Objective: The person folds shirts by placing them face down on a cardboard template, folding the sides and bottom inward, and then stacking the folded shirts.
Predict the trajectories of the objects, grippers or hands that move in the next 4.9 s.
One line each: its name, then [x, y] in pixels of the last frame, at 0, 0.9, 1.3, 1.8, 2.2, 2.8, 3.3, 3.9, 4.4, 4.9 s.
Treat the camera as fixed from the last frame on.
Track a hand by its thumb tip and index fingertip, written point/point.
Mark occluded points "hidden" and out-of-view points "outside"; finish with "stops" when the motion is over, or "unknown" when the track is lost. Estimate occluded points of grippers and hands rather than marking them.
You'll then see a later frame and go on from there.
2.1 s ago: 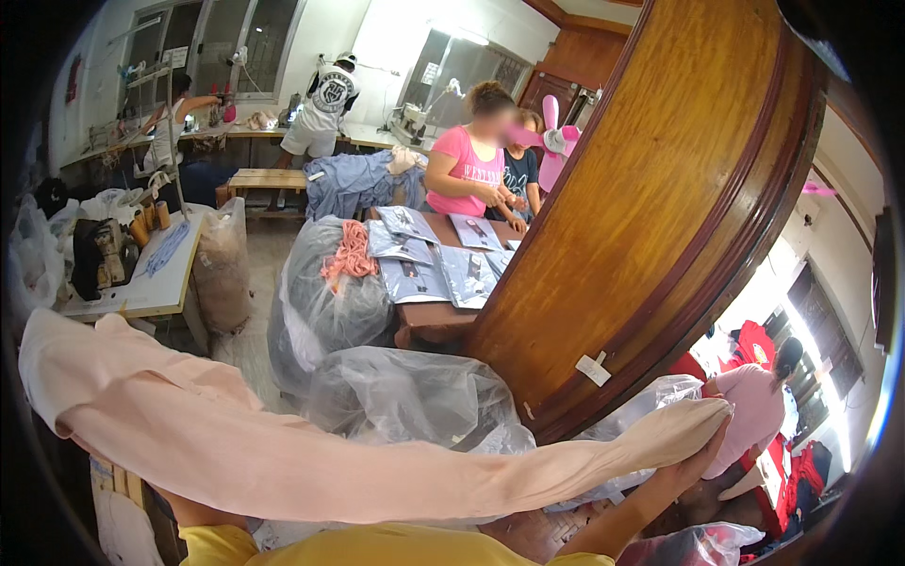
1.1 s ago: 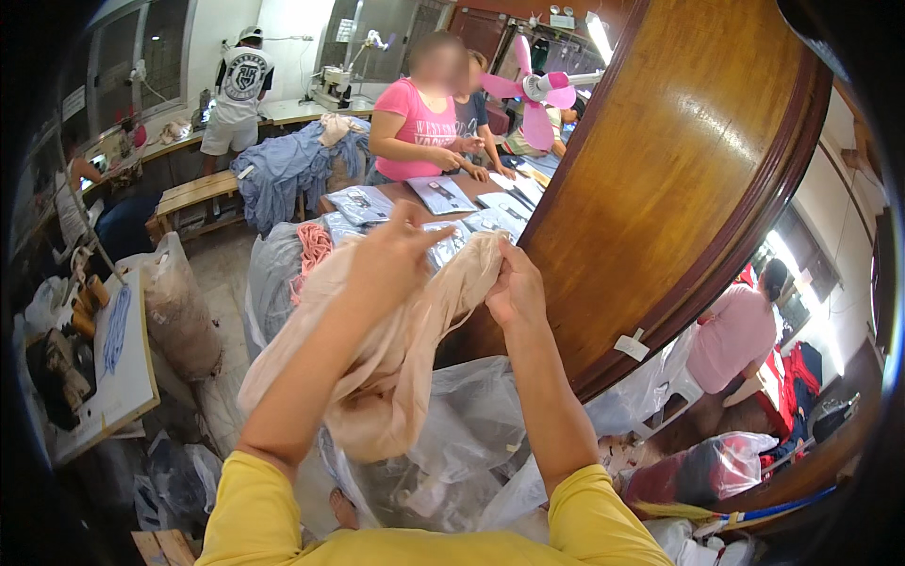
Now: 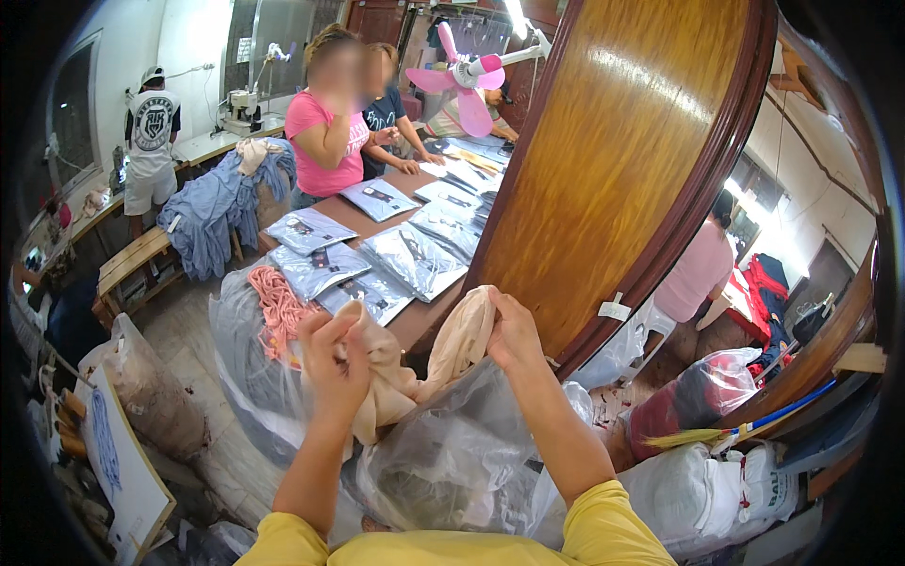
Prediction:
crumpled beige garment: [403, 375] [412, 372] [676, 397] [760, 385] [753, 374] [738, 313] [741, 288] [746, 309] [757, 300] [770, 298]
left hand: [357, 330]/[351, 318] [344, 368]/[339, 364] [452, 217]/[428, 174] [708, 261]/[697, 249] [701, 321]/[690, 321] [705, 278]/[701, 282] [737, 281]/[736, 283] [753, 277]/[757, 276] [748, 263]/[750, 261] [746, 266]/[746, 265]
right hand: [492, 289]/[487, 296] [529, 307]/[522, 304] [691, 306]/[684, 298] [759, 373]/[759, 367] [755, 401]/[754, 395] [741, 376]/[742, 372] [729, 318]/[730, 314] [757, 310]/[758, 311] [771, 291]/[774, 292] [784, 282]/[785, 282]

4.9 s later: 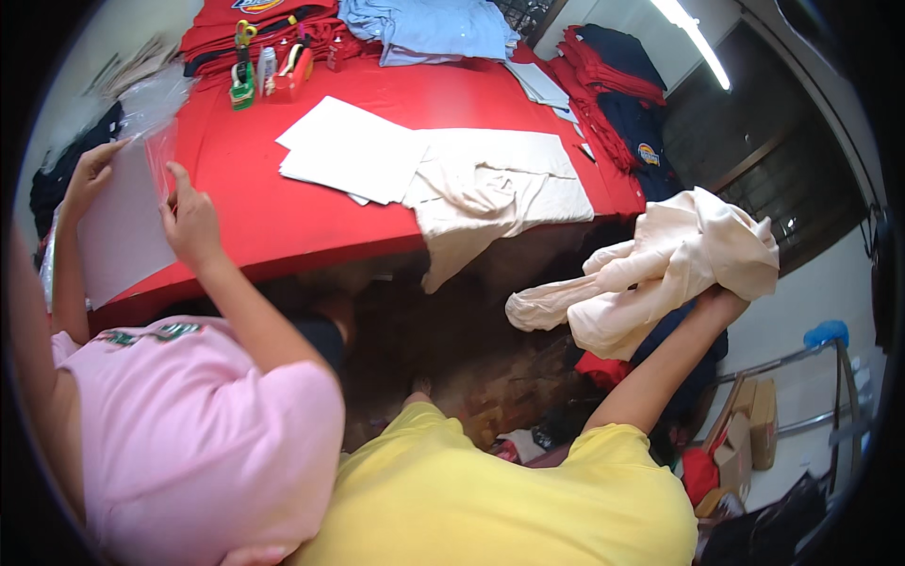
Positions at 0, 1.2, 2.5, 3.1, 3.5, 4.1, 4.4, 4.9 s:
crumpled beige garment: [672, 266] [674, 103] [627, 124] stops
beige shirt with tag: [492, 191] [492, 191] [492, 191] [492, 191] [492, 191] [482, 191] [475, 187] [477, 178]
stack of white cardboard sheets: [351, 150] [351, 150] [342, 142] [416, 122] [428, 97] stops
left hand: outside [480, 181]/[469, 162] [358, 199]/[327, 173] [363, 189]/[348, 170] [409, 170]/[405, 155] [399, 183]/[401, 168] [393, 167]/[393, 152] [400, 169]/[399, 164]
right hand: [754, 239]/[754, 227] [708, 88]/[712, 93] [359, 122]/[356, 109] [450, 109]/[450, 101] [468, 157]/[460, 147] [539, 156]/[545, 143] [538, 147]/[541, 133] [523, 158]/[514, 156]

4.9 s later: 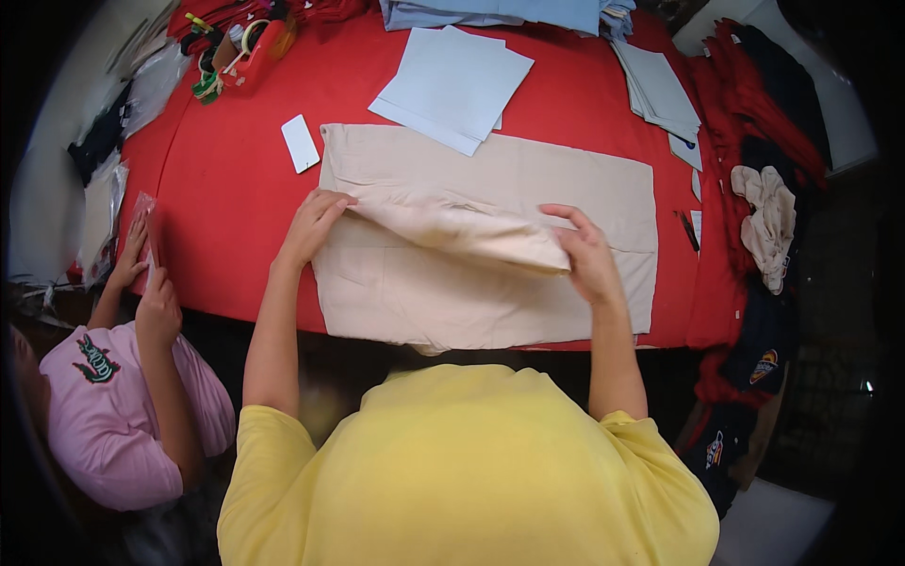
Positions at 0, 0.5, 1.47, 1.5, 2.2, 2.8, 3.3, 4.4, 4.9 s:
beige shirt with tag: [474, 241] [481, 240] [464, 206] [472, 208] [471, 225] [470, 233] [485, 234] [484, 228] [463, 221]
left hand: [344, 214]/[351, 203] [355, 196]/[355, 190] [352, 200]/[350, 185] [353, 197]/[350, 183] [331, 173]/[325, 169] [362, 196]/[354, 166] [356, 206]/[367, 187] [492, 225]/[497, 184] [574, 367]/[590, 340]
right hand: [543, 243]/[533, 231] [539, 233]/[534, 225] [544, 262]/[559, 244] [553, 283]/[566, 267] [606, 225]/[624, 204] [434, 73]/[440, 54] [545, 205]/[549, 198] [650, 306]/[670, 286] [641, 217]/[652, 211]

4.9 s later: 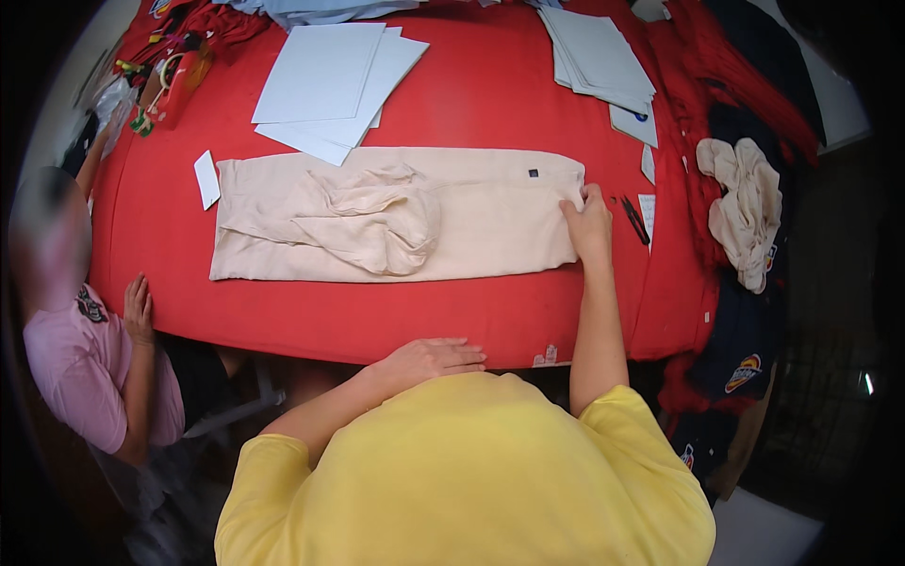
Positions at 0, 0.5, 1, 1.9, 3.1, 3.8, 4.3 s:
beige shirt with tag: [396, 215] [342, 217] [300, 216] [337, 242] [349, 215] [322, 230] [201, 222]
left hand: [458, 374]/[477, 346] [389, 233]/[372, 187] [304, 193]/[305, 187] [321, 291]/[310, 303] [313, 285]/[313, 289] [290, 303]/[282, 286] [133, 189]/[140, 187]
right hand: [556, 202]/[573, 194] [478, 204]/[489, 188] [433, 203]/[424, 188] [319, 233]/[317, 191] [411, 243]/[426, 248] [353, 233]/[347, 232] [215, 128]/[223, 127]

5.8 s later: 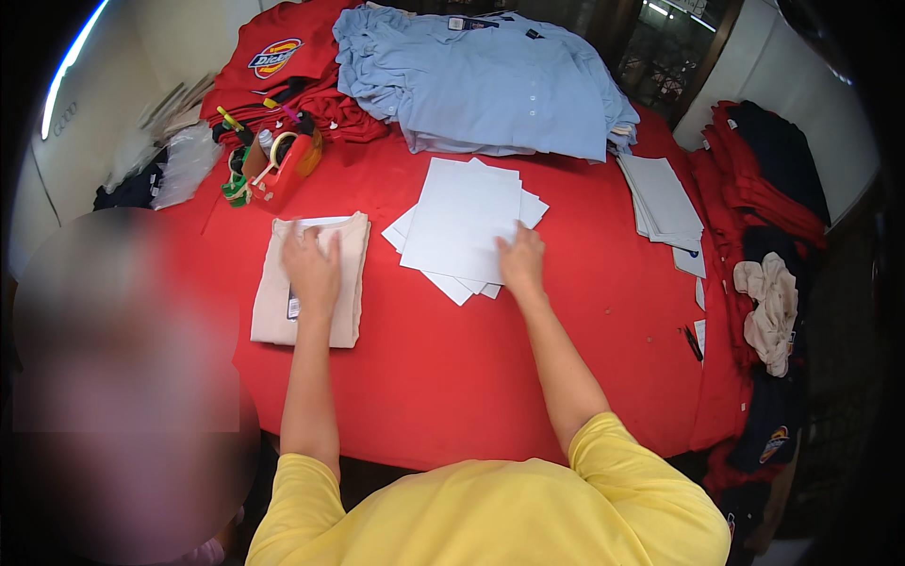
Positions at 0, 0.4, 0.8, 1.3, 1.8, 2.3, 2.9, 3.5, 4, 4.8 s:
stack of white cardboard sheets: [464, 226] [481, 236] [496, 210] [589, 217] [667, 200] stops
light blue shirt: [488, 85] [488, 85] [488, 85] [488, 85] [507, 83] [556, 304] [502, 410] [556, 496] [482, 262] [501, 334]
left hand: [339, 235]/[318, 228] [445, 227]/[422, 217] [447, 255]/[438, 236] [542, 289]/[521, 258] [540, 313]/[529, 287] [440, 267]/[445, 266] [433, 353]/[417, 338] [228, 409]/[208, 363] [447, 318]/[427, 281] [358, 431]/[344, 402]
right hand: [493, 243]/[513, 224] [520, 238]/[525, 232] [560, 250]/[572, 221] [630, 268]/[634, 255] [606, 157]/[609, 165] [599, 429]/[591, 424] [533, 368]/[526, 342] [844, 444]/[840, 437] [633, 333]/[634, 322] [677, 386]/[677, 384]

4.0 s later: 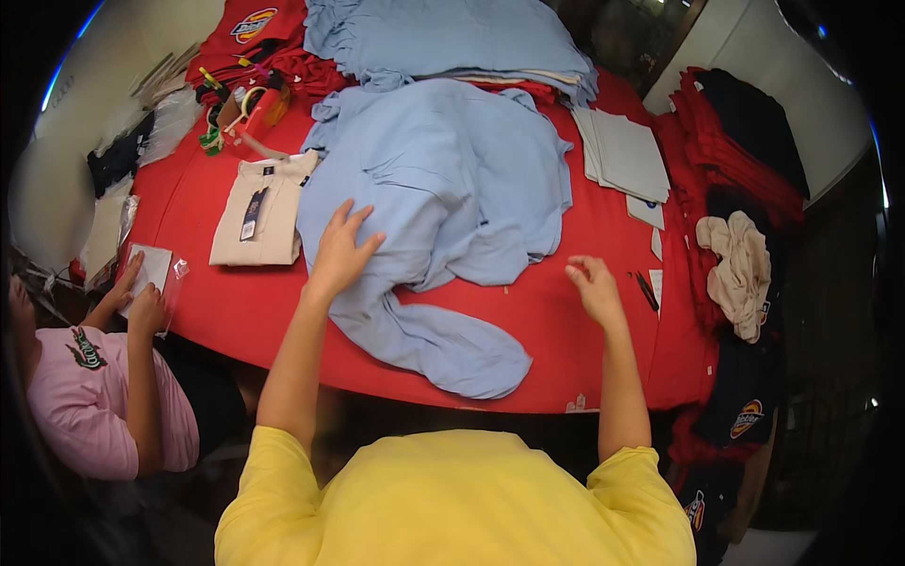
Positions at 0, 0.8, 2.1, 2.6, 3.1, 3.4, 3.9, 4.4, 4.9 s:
light blue shirt: [424, 198] [424, 249] [442, 259] [446, 243] [437, 242] [440, 241] [440, 242] [435, 246] [432, 249]
left hand: [376, 236]/[361, 203] [286, 339]/[277, 311] [325, 280]/[318, 261] [331, 204]/[328, 192] [327, 200]/[320, 185] [326, 184]/[311, 178] [319, 184]/[306, 181] [318, 192]/[309, 176] [230, 264]/[215, 279]
right hand: [570, 265]/[575, 258] [621, 326]/[622, 324] [597, 301]/[610, 293] [596, 248]/[598, 239] [600, 217]/[607, 203] [556, 170]/[560, 156] [568, 165]/[574, 157] [564, 188]/[571, 174] [524, 170]/[526, 157]

